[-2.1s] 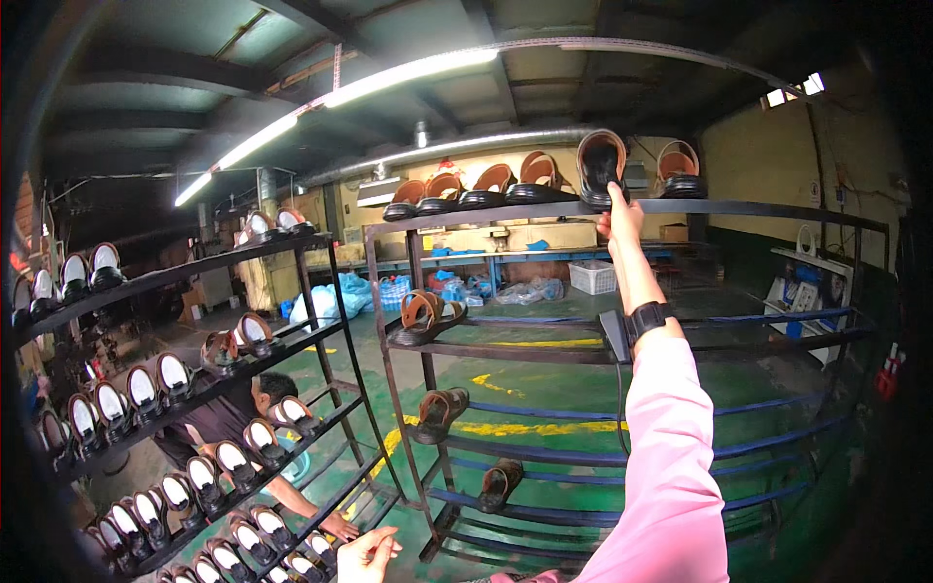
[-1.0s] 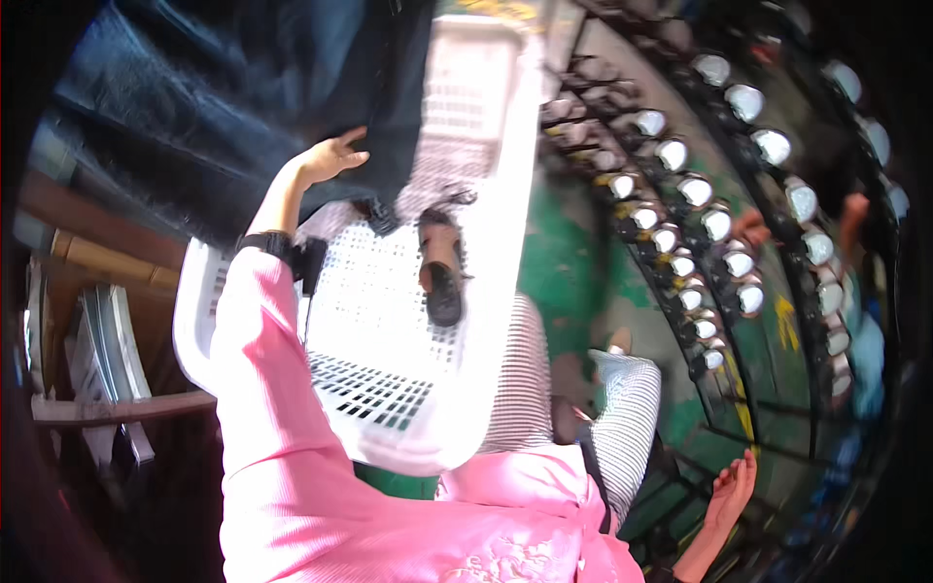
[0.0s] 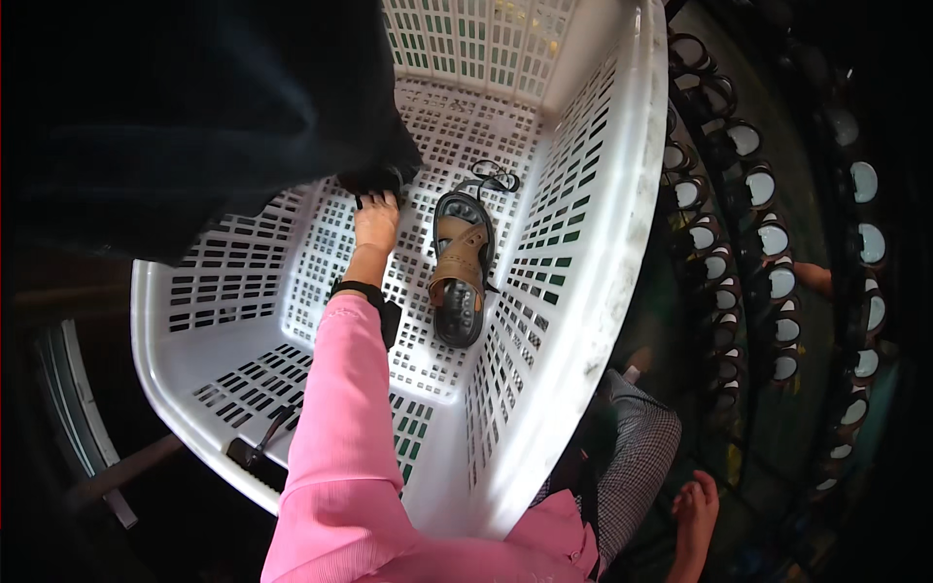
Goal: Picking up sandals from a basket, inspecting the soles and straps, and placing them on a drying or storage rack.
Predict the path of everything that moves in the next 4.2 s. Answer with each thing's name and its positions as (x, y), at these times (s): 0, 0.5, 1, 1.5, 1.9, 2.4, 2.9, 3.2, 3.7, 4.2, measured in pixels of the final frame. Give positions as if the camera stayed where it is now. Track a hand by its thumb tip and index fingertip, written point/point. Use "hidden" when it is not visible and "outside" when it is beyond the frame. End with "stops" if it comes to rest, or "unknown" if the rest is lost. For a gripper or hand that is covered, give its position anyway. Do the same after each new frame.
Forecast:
brown sandal with black sole: (375, 178) (362, 332) outside (715, 515) (714, 515) (698, 531) (697, 536) (680, 537) (670, 521) (672, 527)
left hand: (385, 216)/(383, 191) (322, 321)/(329, 285) outside (579, 556)/(607, 553) (571, 549)/(594, 545) (567, 547)/(587, 541) (563, 550)/(585, 543) (565, 546)/(588, 542) (585, 532)/(597, 530) (602, 525)/(614, 523)
right hand: (696, 485)/(698, 474) (648, 489)/(647, 474) (613, 580)/(639, 530) (665, 530)/(691, 503) (685, 525)/(684, 501) (673, 529)/(669, 513) (666, 525)/(664, 505) (656, 537)/(660, 525) (648, 521)/(643, 512) (654, 534)/(650, 528)

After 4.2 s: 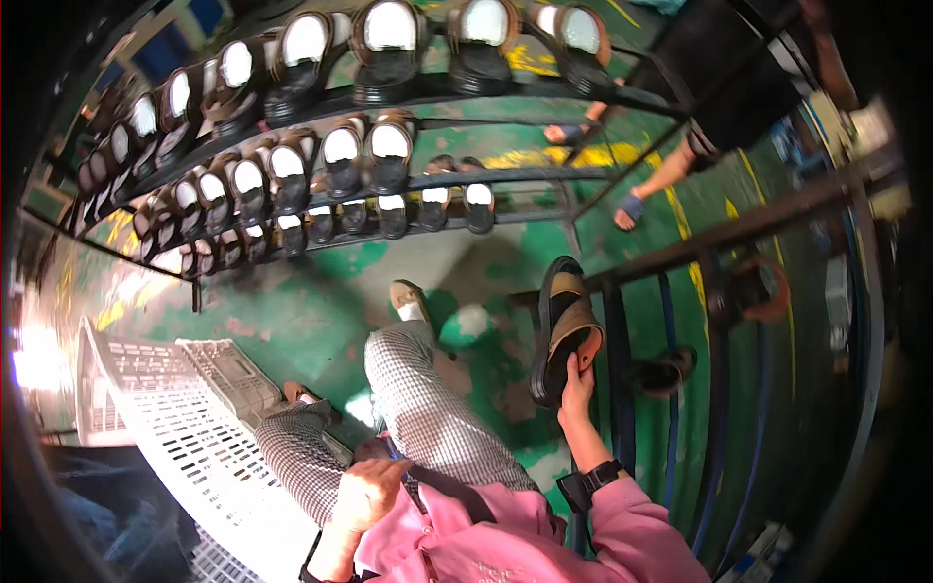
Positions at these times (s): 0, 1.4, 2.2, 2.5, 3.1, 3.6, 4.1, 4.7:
brown sandal with black sole: (564, 331) hidden hidden hidden hidden (511, 150) stops
brown sandal with black sole: hidden hidden (208, 474) (184, 518) (195, 554) (301, 460) (314, 432) (440, 219)
left hand: (398, 478)/(408, 464) (190, 492)/(181, 480) (200, 457)/(198, 456) (166, 515)/(177, 513) (172, 555)/(181, 535) (330, 523)/(339, 508) (357, 515)/(366, 502) (362, 477)/(369, 469)
right hand: (577, 349)/(578, 344) (551, 198)/(558, 181) (418, 229)/(407, 218) (278, 362)/(272, 345) (246, 518)/(221, 493) (362, 456)/(328, 473) (376, 428)/(343, 449) (458, 232)/(457, 230)

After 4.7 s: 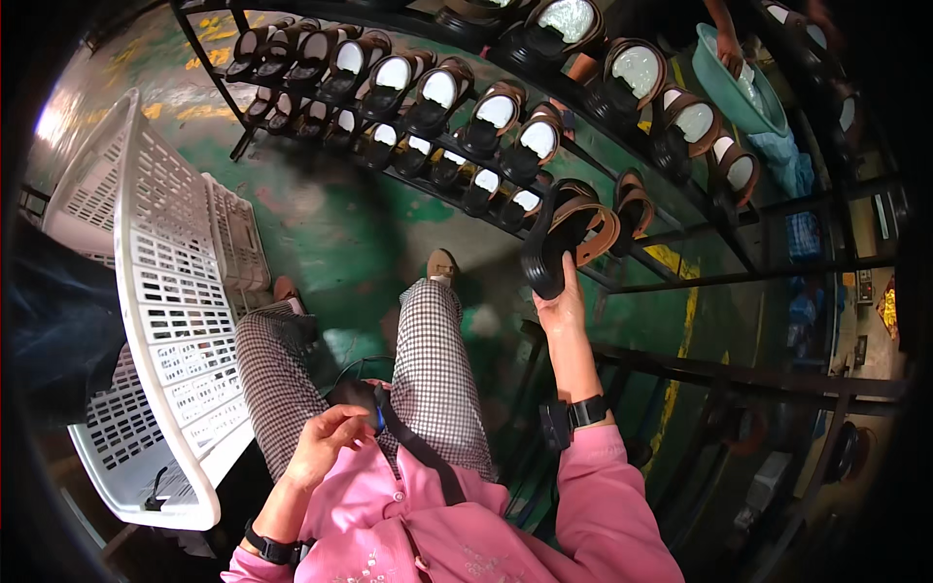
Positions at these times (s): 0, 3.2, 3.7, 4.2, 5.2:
brown sandal with black sole: (566, 236) (690, 139) (690, 139) hidden hidden
brown sandal with black sole: (152, 336) (152, 336) (152, 336) (157, 328) (136, 310)
left hand: (356, 421)/(366, 416) (345, 401)/(353, 394) (344, 421)/(351, 410) (101, 362)/(100, 343) (77, 370)/(81, 354)

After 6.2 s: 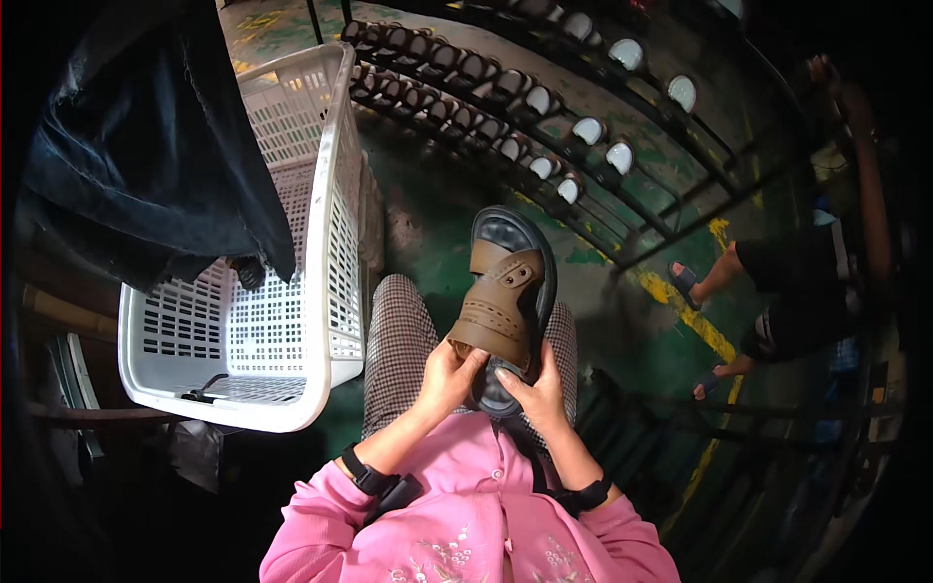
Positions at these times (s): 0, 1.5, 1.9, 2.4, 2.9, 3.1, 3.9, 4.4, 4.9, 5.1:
brown sandal with black sole: (504, 306) (549, 311) (600, 395) (617, 404) stops
brown sandal with black sole: (248, 270) (248, 270) (248, 270) (248, 270) (248, 270) (248, 270) (258, 282) (291, 201) (505, 237) (483, 253)
left hand: (485, 348)/(487, 335) (515, 314)/(515, 302) (482, 337)/(488, 328) (464, 314)/(469, 306) (230, 183)/(237, 179) (211, 251)/(214, 250) (237, 258)/(237, 272) (312, 296)/(303, 272) (454, 326)/(437, 272) (469, 297)/(470, 280)
right hand: (501, 372)/(521, 333) (534, 348)/(521, 335) (589, 395)/(583, 393) (583, 422)/(576, 422) (581, 401)/(573, 403) (599, 383)/(595, 382) (513, 220)/(517, 207) (315, 285)/(318, 249) (497, 316)/(502, 273) (485, 349)/(496, 289)

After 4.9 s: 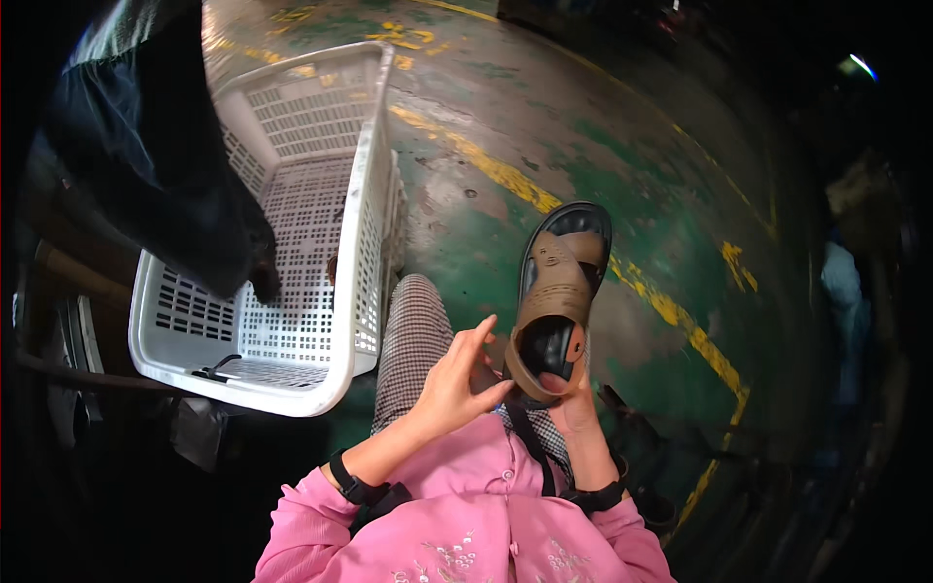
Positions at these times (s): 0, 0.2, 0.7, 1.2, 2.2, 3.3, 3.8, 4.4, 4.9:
brown sandal with black sole: (558, 302) (535, 313) (488, 317) (538, 321) (612, 435) hidden hidden hidden hidden
brown sandal with black sole: (264, 277) (264, 277) (264, 277) (264, 277) (264, 277) (264, 277) (278, 279) (317, 240) (564, 323)
left hand: (500, 382)/(495, 330) (514, 353)/(517, 336) (486, 342)/(518, 342) (520, 350)/(524, 342) (532, 355)/(535, 351) (252, 271)/(255, 268) (267, 269)/(265, 278) (332, 320)/(325, 310) (497, 396)/(511, 380)
right hand: (541, 380)/(550, 337) (525, 409)/(546, 354) (517, 416)/(520, 385) (547, 383)/(549, 356) (605, 434)/(594, 433) (617, 417)/(613, 413) (613, 305)/(614, 298) (357, 359)/(382, 272) (546, 389)/(559, 350)

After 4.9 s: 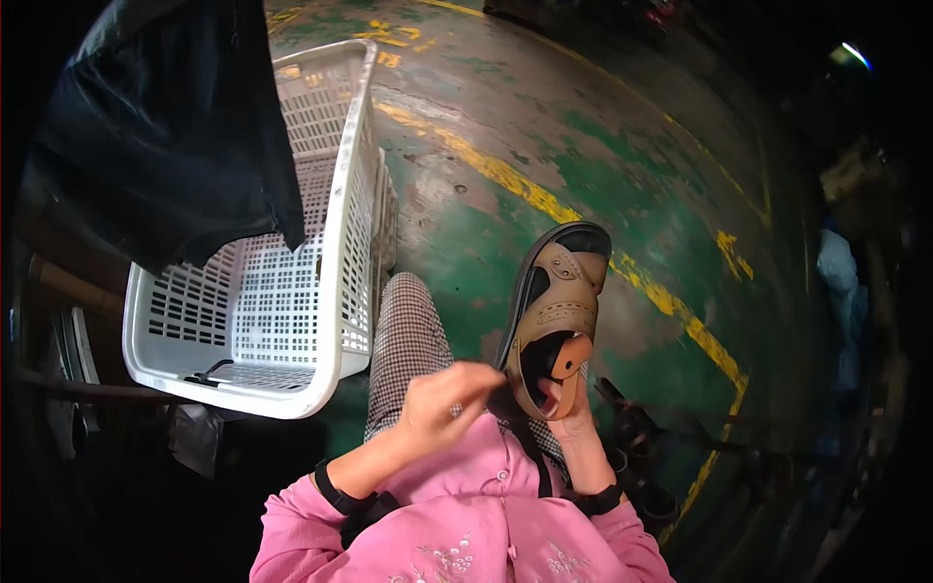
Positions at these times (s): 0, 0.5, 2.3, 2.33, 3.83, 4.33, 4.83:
brown sandal with black sole: (555, 316) (551, 343) (505, 296) (502, 299) (592, 317) (743, 519) (726, 529)
left hand: (487, 393)/(500, 376) (521, 307)/(517, 297) (507, 343)/(528, 343) (500, 339)/(529, 344) (542, 333)/(547, 301) (429, 326)/(442, 318) (237, 214)/(248, 204)
right hand: (539, 384)/(551, 345) (535, 413)/(561, 364) (511, 408)/(530, 353) (508, 412)/(518, 366) (548, 379)/(572, 352) (719, 515)/(724, 519) (719, 533)/(718, 529)

